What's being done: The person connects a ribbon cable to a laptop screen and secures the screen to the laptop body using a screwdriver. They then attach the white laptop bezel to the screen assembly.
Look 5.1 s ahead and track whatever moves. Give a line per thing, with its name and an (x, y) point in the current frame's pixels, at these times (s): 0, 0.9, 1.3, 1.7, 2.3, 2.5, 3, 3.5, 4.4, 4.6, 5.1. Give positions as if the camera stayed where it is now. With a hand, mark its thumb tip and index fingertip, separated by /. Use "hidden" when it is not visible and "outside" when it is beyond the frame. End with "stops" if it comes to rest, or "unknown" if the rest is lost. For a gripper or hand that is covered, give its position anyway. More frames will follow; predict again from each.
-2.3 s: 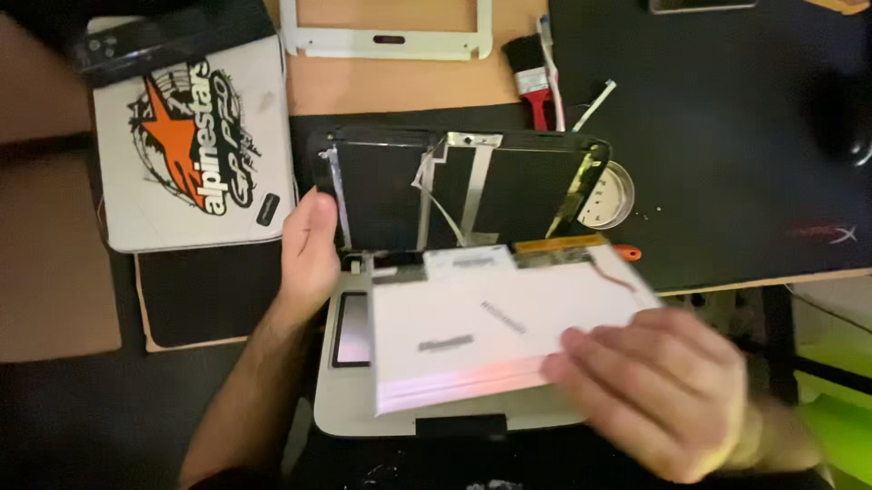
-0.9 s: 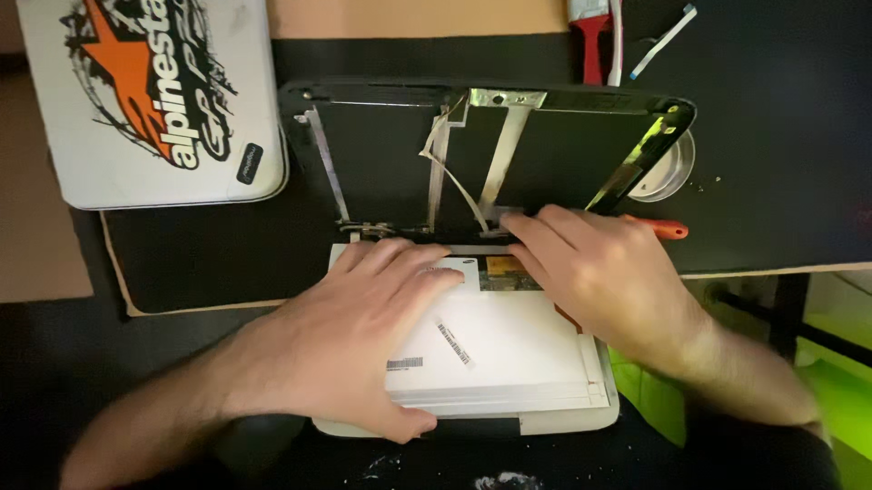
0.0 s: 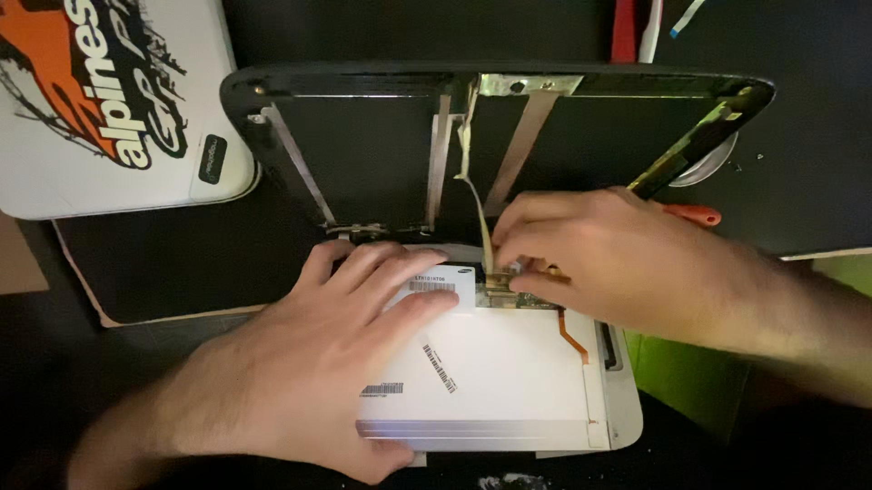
LCD screen panel: (450, 357) (445, 336) stops
display ribbon cable: (470, 184) (418, 183) (418, 184) (415, 186) (416, 184) (417, 183) (417, 184) (414, 182) (422, 186) stops
left hand: (401, 467)/(450, 301) (402, 452)/(440, 282) (407, 448)/(439, 280) (406, 447)/(436, 278) (407, 446)/(434, 274) (401, 442)/(433, 276) (402, 438)/(436, 273) (404, 440)/(436, 274) (408, 452)/(435, 274) (409, 443)/(439, 272) (406, 450)/(436, 277)
right hand: (511, 282)/(497, 277) (515, 255)/(518, 261) (488, 264)/(499, 256) (490, 257)/(478, 247) (491, 252)/(496, 243) (495, 248)/(501, 247) (499, 254)/(505, 245) (495, 258)/(487, 245) (497, 245)/(495, 253) (499, 245)/(500, 259) (510, 249)/(505, 255)

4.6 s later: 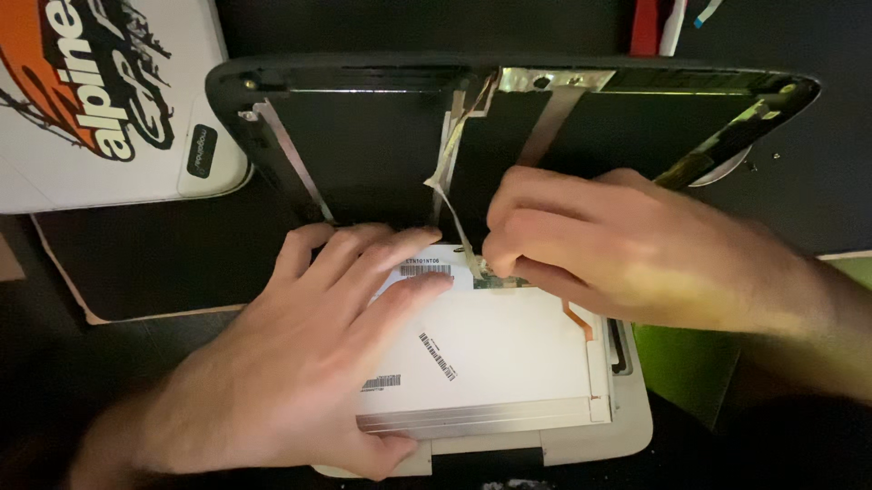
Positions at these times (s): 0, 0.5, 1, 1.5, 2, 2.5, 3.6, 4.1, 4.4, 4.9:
right hand: (510, 250)/(512, 266) (520, 253)/(516, 261) (506, 264)/(500, 258) (502, 265)/(495, 256) (510, 257)/(508, 257) (509, 254)/(515, 262) (510, 238)/(514, 256) (510, 238)/(519, 264) (506, 251)/(514, 264) (502, 252)/(504, 264)

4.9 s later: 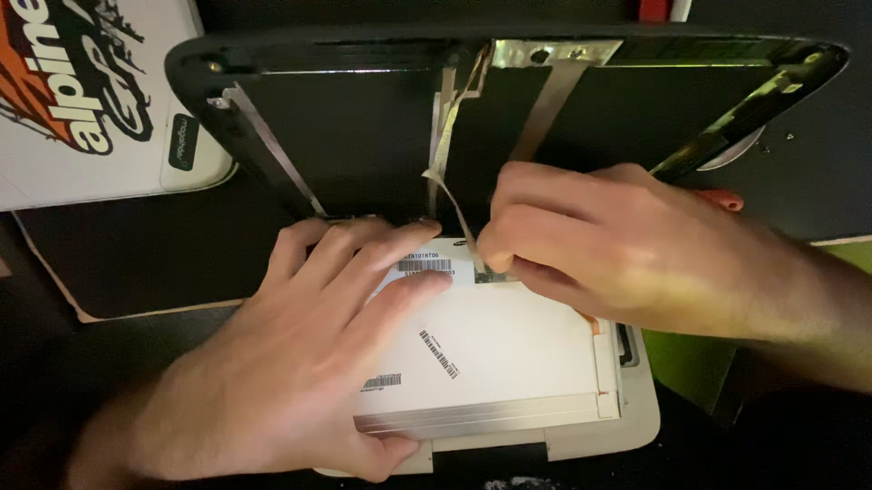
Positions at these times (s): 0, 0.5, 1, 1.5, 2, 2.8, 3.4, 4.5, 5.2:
right hand: (501, 244)/(503, 257) (528, 243)/(507, 275) (514, 248)/(513, 269) (513, 240)/(527, 254) (513, 282)/(509, 257) (515, 249)/(525, 265) (511, 248)/(515, 262) (510, 248)/(522, 268) (513, 277)/(533, 257)

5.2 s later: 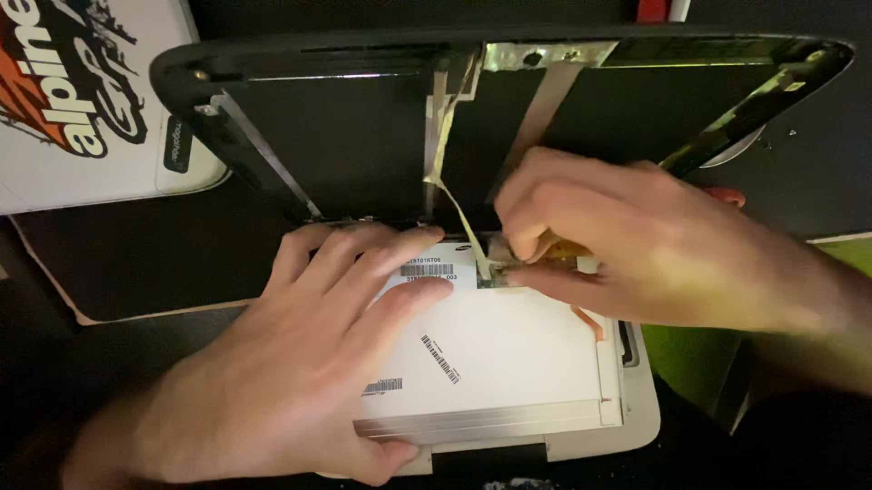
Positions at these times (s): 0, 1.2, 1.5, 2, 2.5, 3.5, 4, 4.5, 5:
LCD screen panel: (452, 339) (454, 340) (453, 338) (455, 334) (453, 333) (455, 333) (454, 334) (458, 335) (459, 356)
display ribbon cable: (437, 182) (420, 181) (412, 179) (415, 183) (419, 180) (429, 189) (439, 190) (421, 187) (426, 223)
left hand: (407, 457)/(437, 283) (411, 442)/(445, 283) (408, 445)/(447, 279) (414, 439)/(442, 282) (410, 435)/(437, 280) (413, 445)/(445, 278) (411, 446)/(440, 280) (417, 442)/(444, 284) (412, 478)/(447, 294)
right hand: (511, 276)/(531, 256) (526, 271)/(511, 250) (532, 267)/(519, 247) (545, 253)/(550, 262) (551, 261)/(546, 249) (517, 267)/(522, 225) (519, 259)/(528, 248) (542, 244)/(525, 237) (574, 337)/(517, 273)

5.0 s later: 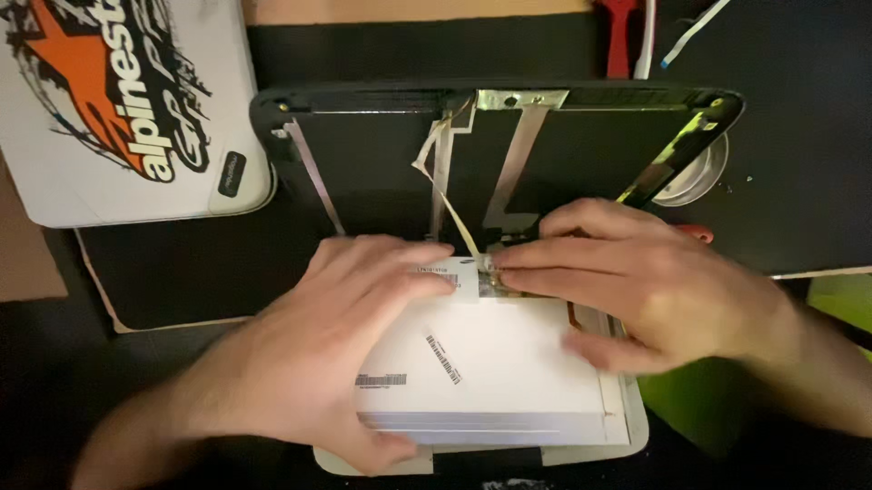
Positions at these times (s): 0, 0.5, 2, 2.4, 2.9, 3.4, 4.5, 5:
LCD screen panel: (456, 348) (452, 360) (470, 198) (475, 200) (483, 193) (485, 189) (480, 180) (455, 169)
display ribbon cable: (433, 184) (366, 206) (358, 155) (358, 155) (358, 155) (358, 155) hidden hidden
left hand: (412, 466)/(448, 294) (367, 456)/(438, 271) (302, 215)/(279, 196) (316, 216)/(286, 206) (322, 206)/(283, 181) (310, 198)/(296, 195) (336, 202)/(334, 183) (323, 208)/(327, 237)
right hand: (556, 332)/(506, 276) (581, 331)/(501, 297) (543, 244)/(547, 184) (599, 216)/(680, 142) (611, 208)/(737, 122) (614, 195)/(742, 119) (621, 211)/(697, 152) (605, 202)/(631, 173)

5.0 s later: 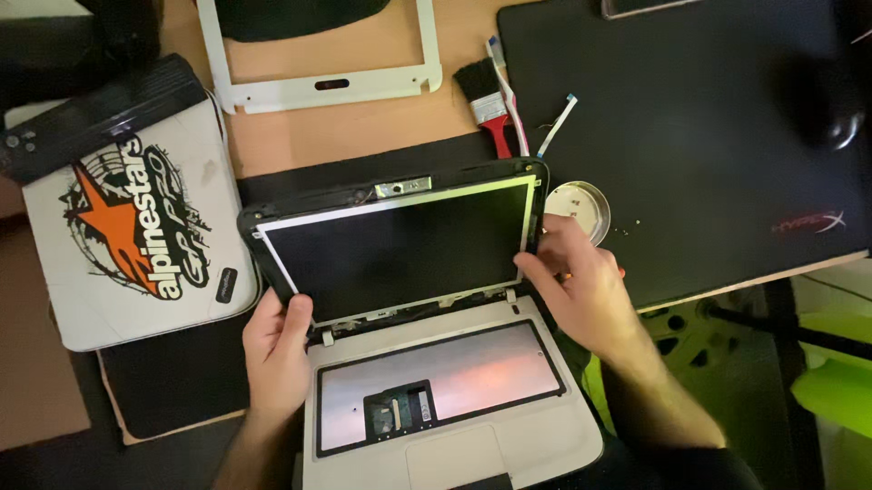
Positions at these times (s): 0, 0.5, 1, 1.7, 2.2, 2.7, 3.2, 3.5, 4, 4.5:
LCD screen panel: (402, 252) (396, 294) (402, 307) (406, 299) stops
open white laptop with black lid: (420, 318) (414, 371) (421, 386) (421, 374) (421, 378) (422, 370) stops
orange screwdriver: (620, 272) (620, 272) (620, 272) (620, 272) (620, 272) (620, 272) (587, 276) (704, 267) (717, 228) (712, 232)
tiny screw: (638, 222) (638, 222) (638, 222) (638, 222) (638, 222) (638, 222) (638, 222) (638, 222) (638, 222) (617, 229)
left hand: (301, 299)/(307, 322) (301, 338)/(285, 292) (313, 353)/(304, 304) (322, 340)/(280, 289) (433, 357)/(430, 266) (478, 340)/(472, 250) (480, 335)/(480, 246) (491, 342)/(495, 248) (494, 333)/(496, 244) (502, 291)/(483, 247)
right hand: (525, 258)/(538, 233) (511, 314)/(517, 246) (509, 322)/(510, 254) (505, 318)/(506, 248) outside (576, 294)/(583, 293) (592, 283)/(593, 279) (704, 263)/(725, 255) (722, 223)/(733, 222) (727, 221)/(736, 219)

